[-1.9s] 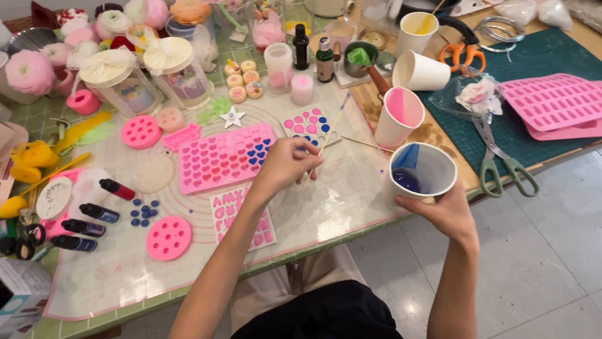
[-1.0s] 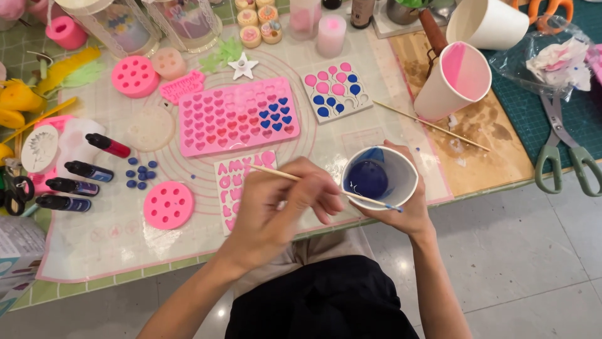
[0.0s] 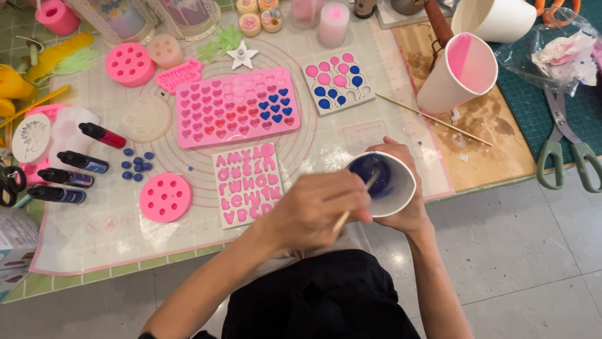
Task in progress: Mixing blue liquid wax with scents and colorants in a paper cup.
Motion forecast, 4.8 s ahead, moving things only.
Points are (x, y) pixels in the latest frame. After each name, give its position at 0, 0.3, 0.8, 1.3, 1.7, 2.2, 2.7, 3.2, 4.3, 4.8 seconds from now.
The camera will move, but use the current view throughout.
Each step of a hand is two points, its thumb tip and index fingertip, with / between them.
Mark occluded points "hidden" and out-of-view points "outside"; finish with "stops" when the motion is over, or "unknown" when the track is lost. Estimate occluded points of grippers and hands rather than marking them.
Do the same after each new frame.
white paper cup of blue wax: (379, 185) (378, 184) (374, 178) (373, 178) (374, 179) (375, 176) (391, 172) (392, 170) (395, 162) (389, 163)
wooden stirring stick: (355, 202) (362, 212) (336, 198) (322, 200) (329, 202) (334, 187) (340, 179) (359, 174) (378, 194) (385, 168)
left hand: (362, 216)/(358, 208) (365, 226)/(358, 220) (348, 215)/(343, 212) (344, 214)/(333, 207) (349, 211)/(342, 203) (366, 197)/(352, 189) (374, 183)/(367, 183) (383, 190)/(374, 184) (390, 190)/(391, 187) (382, 188)/(377, 187)
right hand: (348, 203)/(376, 153) (351, 201)/(375, 152) (349, 196)/(369, 153) (348, 194)/(373, 151) (347, 194)/(369, 155) (351, 195)/(371, 152) (361, 196)/(393, 142) (359, 186)/(388, 141) (364, 190)/(398, 138) (361, 184)/(383, 144)

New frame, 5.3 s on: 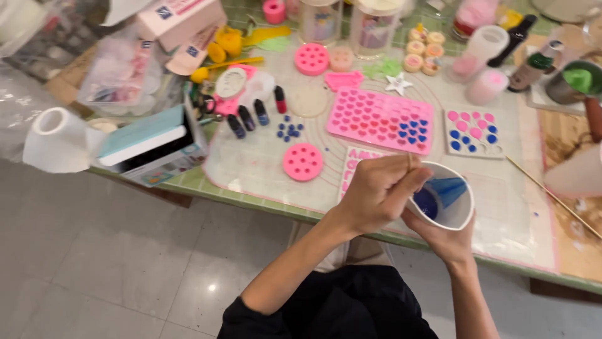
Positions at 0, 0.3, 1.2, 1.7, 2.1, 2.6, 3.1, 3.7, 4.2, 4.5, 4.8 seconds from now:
white paper cup of blue wax: (441, 197) (333, 187) (257, 171) (276, 163) (303, 177) (487, 195) (479, 195) stops
wooden stirring stick: (412, 169) (286, 176) (478, 151) stops
purple dye bottle: (247, 120) (247, 120) (247, 120) (247, 120) (247, 120) (251, 108) (385, 197) (411, 214) (438, 184) (468, 178) (463, 149)
black bottle cap: (243, 111) (243, 111) (243, 111) (243, 111) (243, 111) (243, 101) (381, 178) (443, 212) (465, 190) (512, 188) (595, 187)
left hand: (430, 175)/(422, 179) (293, 157)/(297, 167) (268, 188)/(204, 143) (272, 185)/(233, 132) (255, 125)/(234, 90) (252, 111)/(230, 83) (382, 192)/(386, 164) (418, 225)/(418, 197) (434, 172)/(441, 178) (480, 184)/(486, 172) (476, 161)/(481, 146)
right hand: (403, 208)/(422, 179) (313, 210)/(322, 171) (265, 200)/(267, 152) (269, 190)/(280, 151) (287, 201)/(312, 149) (445, 208)/(488, 182) (475, 224)/(530, 202) (433, 221)/(445, 205) (478, 218)/(489, 187) (499, 202)/(515, 177) (564, 193)/(597, 177)

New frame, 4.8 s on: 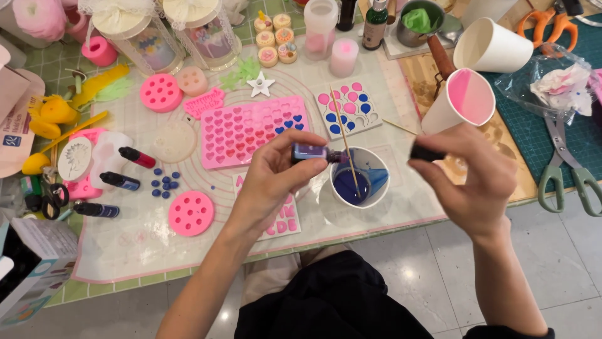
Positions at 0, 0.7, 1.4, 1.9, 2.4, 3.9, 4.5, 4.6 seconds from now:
white paper cup of blue wax: (359, 178) (359, 178) (359, 178) (359, 178) (359, 178) (359, 178) (325, 210) (332, 210)
wooden stirring stick: (345, 143) (345, 143) (345, 143) (345, 143) (345, 143) (345, 143) (302, 190) (313, 195)
purple dye bottle: (313, 153) (341, 153) (340, 153) (340, 154) (323, 153) (119, 215) (125, 216) (125, 216)
black bottle cap: (426, 151) (411, 162) (404, 168) (401, 169) (376, 166) (108, 211) stops
left hand: (323, 165)/(325, 144) (360, 168)/(344, 160) (357, 166)/(341, 159) (358, 167)/(342, 159) (323, 161)/(329, 145) (131, 219)/(95, 212) (297, 174)/(293, 170) (302, 186)/(288, 191)
right hand: (407, 164)/(421, 144) (400, 172)/(408, 151) (393, 178)/(400, 157) (395, 179)/(398, 156) (375, 178)/(380, 154) (350, 205)/(372, 137) (318, 237)/(320, 185) (320, 235)/(326, 181)

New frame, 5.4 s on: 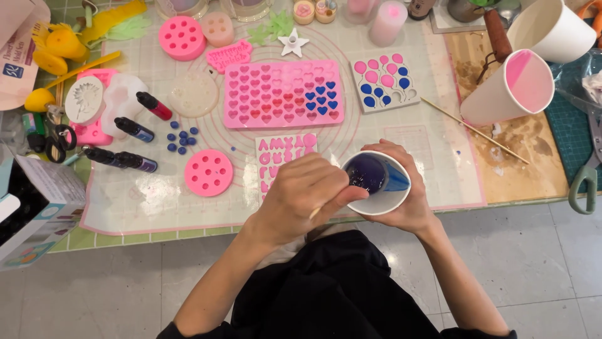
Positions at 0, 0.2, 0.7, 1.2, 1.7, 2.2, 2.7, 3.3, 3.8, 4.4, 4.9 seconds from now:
white paper cup of blue wax: (376, 183) (376, 183) (376, 184) (377, 182) (380, 182) (387, 175) (391, 173) (390, 175) (396, 176) (431, 174) (471, 166)
wooden stirring stick: (325, 205) (325, 205) (332, 198) (336, 199) (338, 197) (343, 197) (347, 197) (338, 181) (345, 192) (388, 187) (433, 160)
left hand: (367, 203)/(346, 194) (369, 201)/(345, 194) (373, 196)/(351, 191) (376, 194)/(355, 188) (377, 190)/(361, 185) (387, 192)/(365, 182) (385, 197)/(370, 188) (348, 184)/(344, 183) (374, 190)/(359, 190) (425, 189)/(410, 181) (474, 170)/(459, 158)
right hand: (354, 209)/(376, 151) (355, 210)/(376, 153) (354, 208)/(375, 152) (354, 207)/(373, 152) (355, 205)/(374, 152) (359, 196)/(389, 144) (362, 195)/(397, 143) (372, 194)/(395, 145) (372, 194)/(400, 147) (396, 191)/(441, 146) (428, 181)/(485, 139)

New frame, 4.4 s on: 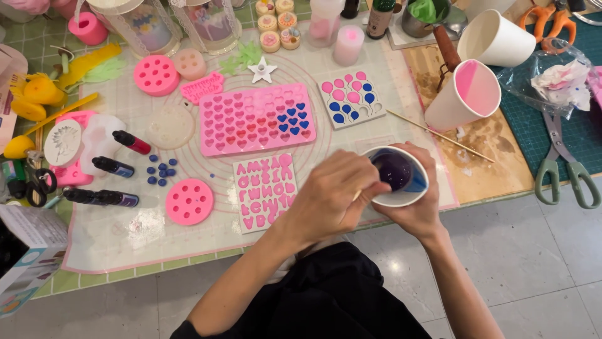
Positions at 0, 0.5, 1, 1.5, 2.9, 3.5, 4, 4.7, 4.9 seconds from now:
white paper cup of blue wax: (396, 176) (432, 165) (419, 169) (412, 172) (559, 174) (482, 178) (397, 180) (348, 188) (347, 185)
wooden stirring stick: (360, 192) (400, 162) (386, 164) (366, 168) (464, 129) (450, 168) (370, 194) (305, 197) (308, 194)
left hand: (386, 190)/(371, 184) (424, 168)/(411, 158) (412, 173)/(402, 163) (383, 161)/(371, 167) (476, 129)/(465, 132) (456, 167)/(443, 173) (392, 195)/(378, 190) (331, 190)/(319, 187) (328, 194)/(318, 190)
right hand: (368, 196)/(401, 149) (397, 183)/(441, 139) (384, 189)/(427, 141) (382, 189)/(425, 144) (512, 177)/(580, 167) (442, 193)/(501, 154) (365, 200)/(403, 151) (321, 208)/(344, 158) (322, 210)/(344, 157)

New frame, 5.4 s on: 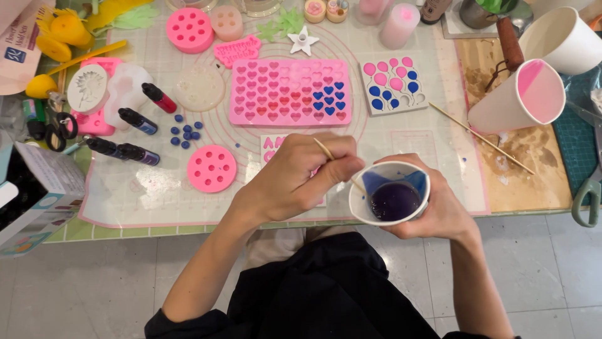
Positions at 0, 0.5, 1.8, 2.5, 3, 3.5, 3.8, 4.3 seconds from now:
white paper cup of blue wax: (389, 193) (387, 197) (377, 162) (375, 168) stops
wooden stirring stick: (344, 171) (338, 176) (337, 146) (349, 136) stops
purple dye bottle: (142, 155) (142, 155) (142, 155) (141, 156) (311, 163) (342, 164) (344, 161) (330, 149)
black bottle cap: (126, 150) (126, 150) (126, 150) (130, 150) (327, 158) (373, 162) (381, 152) (423, 133)
left hand: (359, 166)/(341, 173) (346, 174)/(337, 176) (355, 139)/(350, 133) (154, 156)/(123, 156) (314, 172)/(306, 141) (354, 173)/(355, 148) (357, 172)/(358, 146) (329, 147)/(335, 137)
right hand: (385, 225)/(379, 178) (391, 230)/(374, 178) (351, 183)/(388, 142) (362, 196)/(419, 134) (389, 180)/(395, 132) (378, 176)/(373, 152) (381, 172)/(386, 141) (415, 151)/(424, 130)

